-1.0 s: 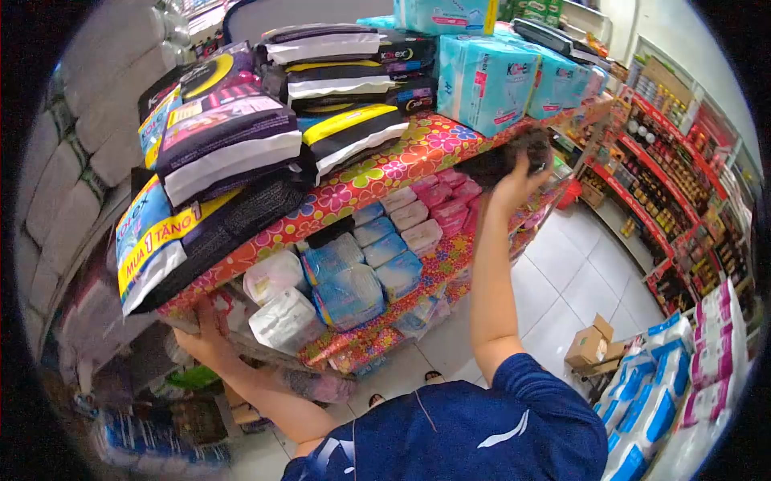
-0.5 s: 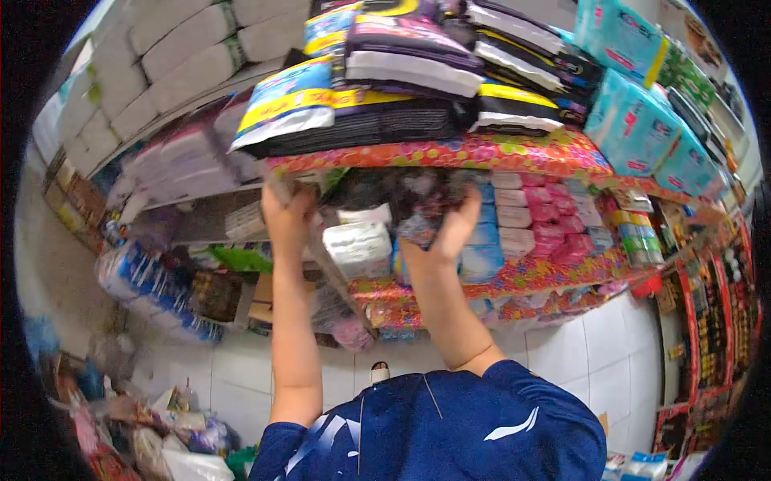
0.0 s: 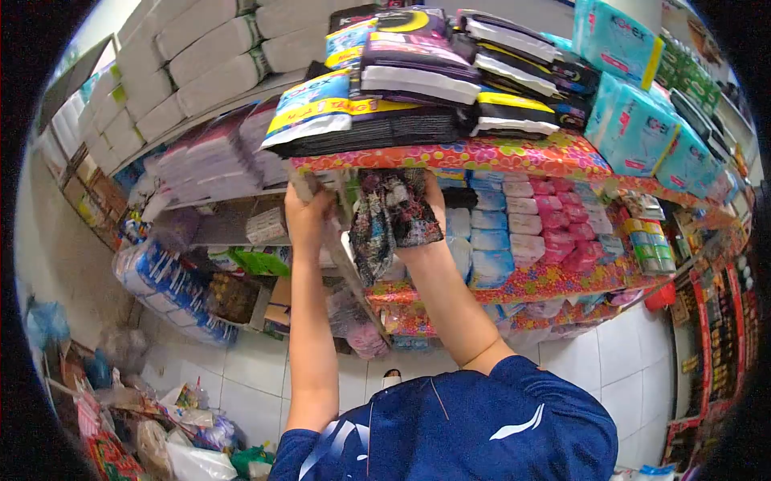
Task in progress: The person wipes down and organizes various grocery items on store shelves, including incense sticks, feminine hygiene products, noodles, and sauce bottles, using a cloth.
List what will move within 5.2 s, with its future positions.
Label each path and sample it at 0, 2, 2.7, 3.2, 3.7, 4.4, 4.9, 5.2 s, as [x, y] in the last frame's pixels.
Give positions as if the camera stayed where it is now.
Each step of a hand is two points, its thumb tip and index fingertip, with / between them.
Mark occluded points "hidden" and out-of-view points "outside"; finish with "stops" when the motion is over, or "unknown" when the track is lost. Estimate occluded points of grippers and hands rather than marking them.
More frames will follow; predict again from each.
dark patterned cloth: [390, 216] [618, 222] [623, 202] [553, 171] [581, 142] [395, 193] [542, 204] [650, 229]
left hand: [325, 188]/[315, 179] [327, 183]/[312, 179] [326, 182]/[314, 179] [327, 180]/[314, 174] [332, 184]/[320, 174] [332, 182]/[319, 169] [324, 181]/[312, 170] [316, 205]/[293, 196]
right hand: [419, 163]/[393, 148] [637, 214]/[626, 193] [632, 197]/[654, 202] [547, 181]/[572, 157] [577, 143]/[596, 126] [450, 170]/[427, 154] [593, 186]/[573, 172] [670, 233]/[666, 218]

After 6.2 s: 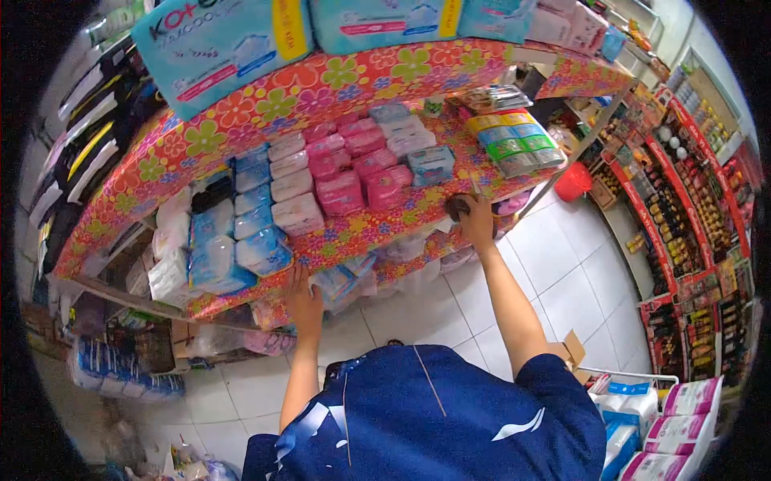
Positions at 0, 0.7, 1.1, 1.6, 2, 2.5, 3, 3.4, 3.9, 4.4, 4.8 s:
dark patterned cloth: [458, 207] [386, 236] [359, 249] [334, 250] [370, 307] [536, 407] [597, 388] [652, 297] [688, 303] [705, 313] [713, 371]
left hand: [313, 289]/[301, 265] [310, 291]/[303, 268] [307, 295]/[303, 268] [307, 296]/[302, 270] [355, 315]/[361, 298] [539, 399]/[550, 384] [609, 376]/[603, 378] [650, 290]/[650, 289] [688, 291]/[688, 291] [705, 301]/[704, 304] [714, 359]/[713, 368]
right hand: [456, 217]/[453, 199] [389, 250]/[388, 226] [335, 265]/[326, 253] [335, 263]/[336, 242] [368, 313]/[378, 292] [527, 418]/[556, 412] [598, 389]/[602, 388] [654, 300]/[657, 304] [687, 322]/[689, 322] [704, 322]/[706, 325] [714, 367]/[708, 378]

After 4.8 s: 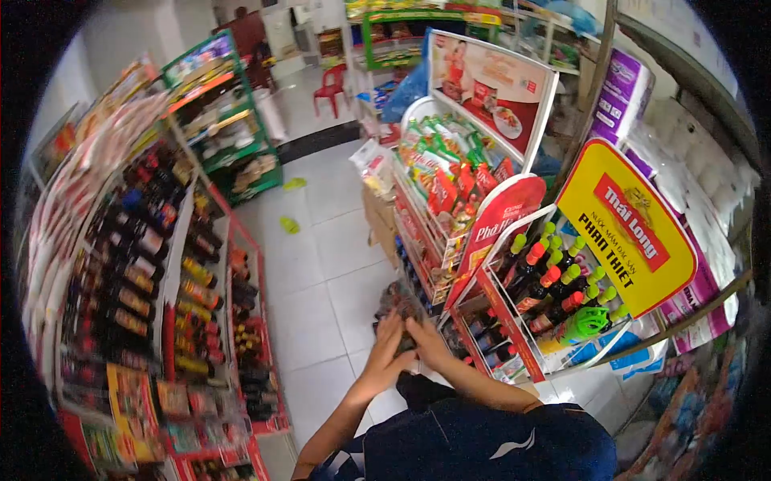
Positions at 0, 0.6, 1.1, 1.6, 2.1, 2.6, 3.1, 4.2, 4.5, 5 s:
dark patterned cloth: [399, 310] [521, 94] [461, 45] [443, 86] [457, 95] [481, 113] [517, 119] [491, 63] [435, 48] [469, 87]
left hand: [407, 350]/[400, 319] [374, 124]/[380, 122] [415, 30]/[421, 23] [442, 38]/[450, 33] [445, 36]/[455, 31] [450, 34]/[454, 32] [447, 34]/[451, 33] [434, 22]/[453, 35] [440, 14]/[463, 38] [434, 18]/[459, 34]
right hand: [404, 321]/[404, 299] [520, 105]/[519, 80] [463, 55]/[457, 33] [431, 95]/[428, 86] [440, 101]/[438, 95] [475, 128]/[470, 113] [518, 133]/[516, 109] [496, 72]/[489, 49] [438, 56]/[433, 44] [471, 98]/[465, 87]

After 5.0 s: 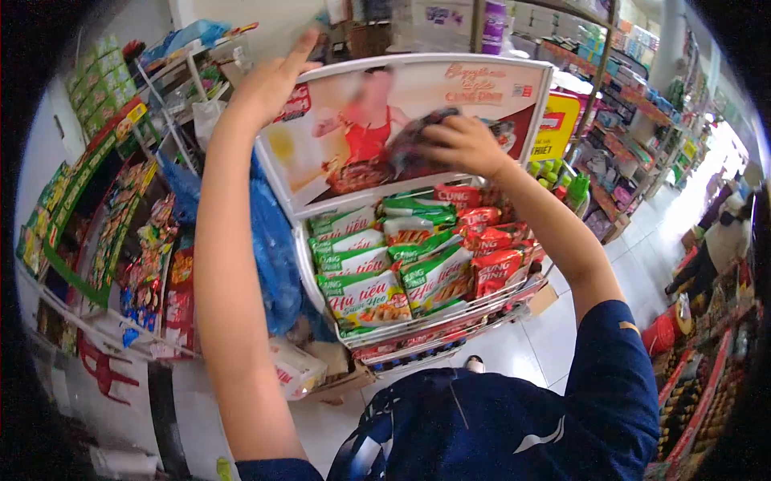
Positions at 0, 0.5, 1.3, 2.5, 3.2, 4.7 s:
dark patterned cloth: [419, 142] [441, 165] [453, 288] [611, 233] [631, 233] [597, 259]
red-capped dark sauce bottle: [531, 216] [531, 216] [531, 216] [623, 236] [638, 254] [631, 249]
left hand: [310, 37]/[313, 68] [331, 49]/[301, 86] [467, 303]/[428, 296] [615, 256]/[615, 224] [631, 240]/[629, 224] [606, 243]/[599, 244]
right hand: [443, 154]/[422, 147] [458, 185]/[443, 161] [564, 210]/[544, 200] [622, 220]/[622, 225] [636, 242]/[641, 245] [661, 236]/[658, 239]

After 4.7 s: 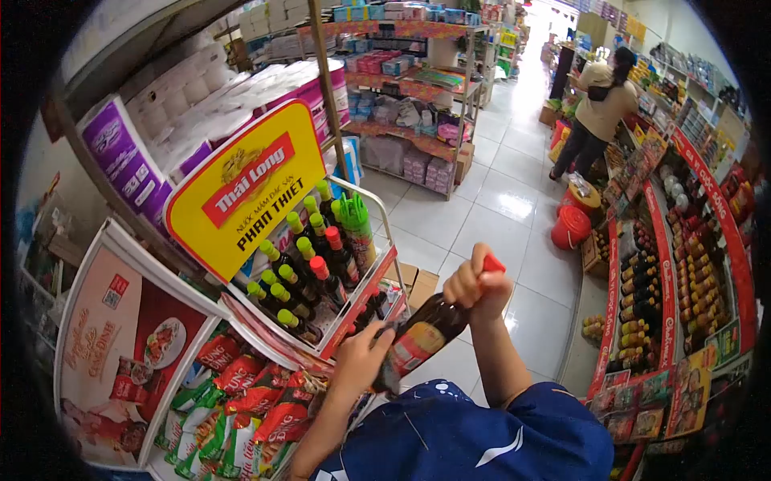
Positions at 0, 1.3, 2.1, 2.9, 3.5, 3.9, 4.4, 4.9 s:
dark patterned cloth: [385, 361] [362, 326] [395, 322] [346, 362] [380, 322] [359, 343] [343, 332] [318, 448]
red-capped dark sauce bottle: [431, 327] [396, 321] [389, 334] [380, 348] [395, 343] [369, 331] [337, 353] [259, 340]
left hand: [387, 331]/[384, 325] [327, 304]/[360, 288] [423, 344]/[386, 299] [362, 371]/[348, 336] [407, 354]/[382, 306] [353, 339]/[339, 322] [360, 348]/[346, 340] [321, 448]/[307, 446]
right hand: [482, 274]/[480, 274] [485, 300]/[485, 293] [410, 310]/[421, 306] [445, 259]/[446, 260] [454, 329]/[461, 308] [400, 309]/[396, 290] [355, 341]/[339, 316] [292, 298]/[298, 290]

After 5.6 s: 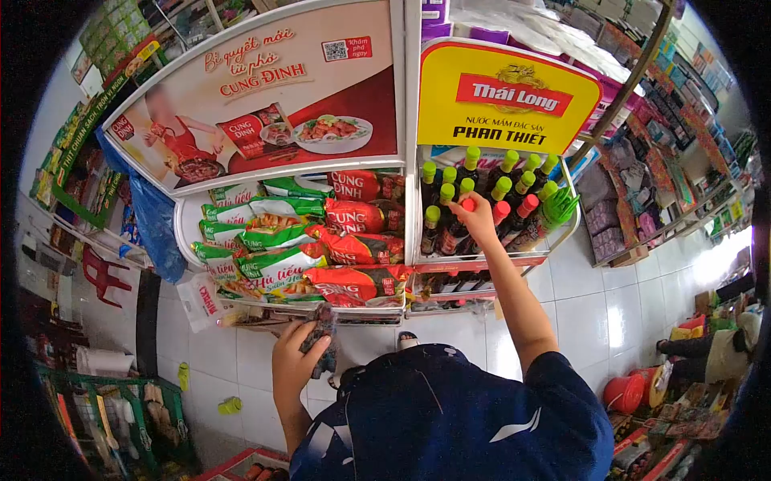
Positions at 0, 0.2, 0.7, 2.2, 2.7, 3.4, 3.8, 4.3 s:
dark patterned cloth: [320, 337] [327, 322] [328, 335] [248, 394] [176, 384] [193, 389] [210, 384] [206, 393]
green-capped dark sauce bottle: [429, 234] [429, 234] [433, 236] [229, 372] [219, 390] [240, 375] [248, 388] [241, 390]
left hand: [325, 339]/[312, 324] [333, 332]/[318, 316] [338, 348]/[330, 338] [218, 399]/[222, 384] [205, 411]/[214, 402] [228, 399]/[239, 393] [235, 415]/[242, 408] [223, 418]/[237, 411]
right hand: [450, 206]/[459, 208] [445, 214]/[447, 209] [431, 245]/[435, 230] [239, 380]/[240, 369] [169, 380]/[169, 359] [193, 356]/[189, 326] [201, 382]/[206, 348] [198, 393]/[198, 342]

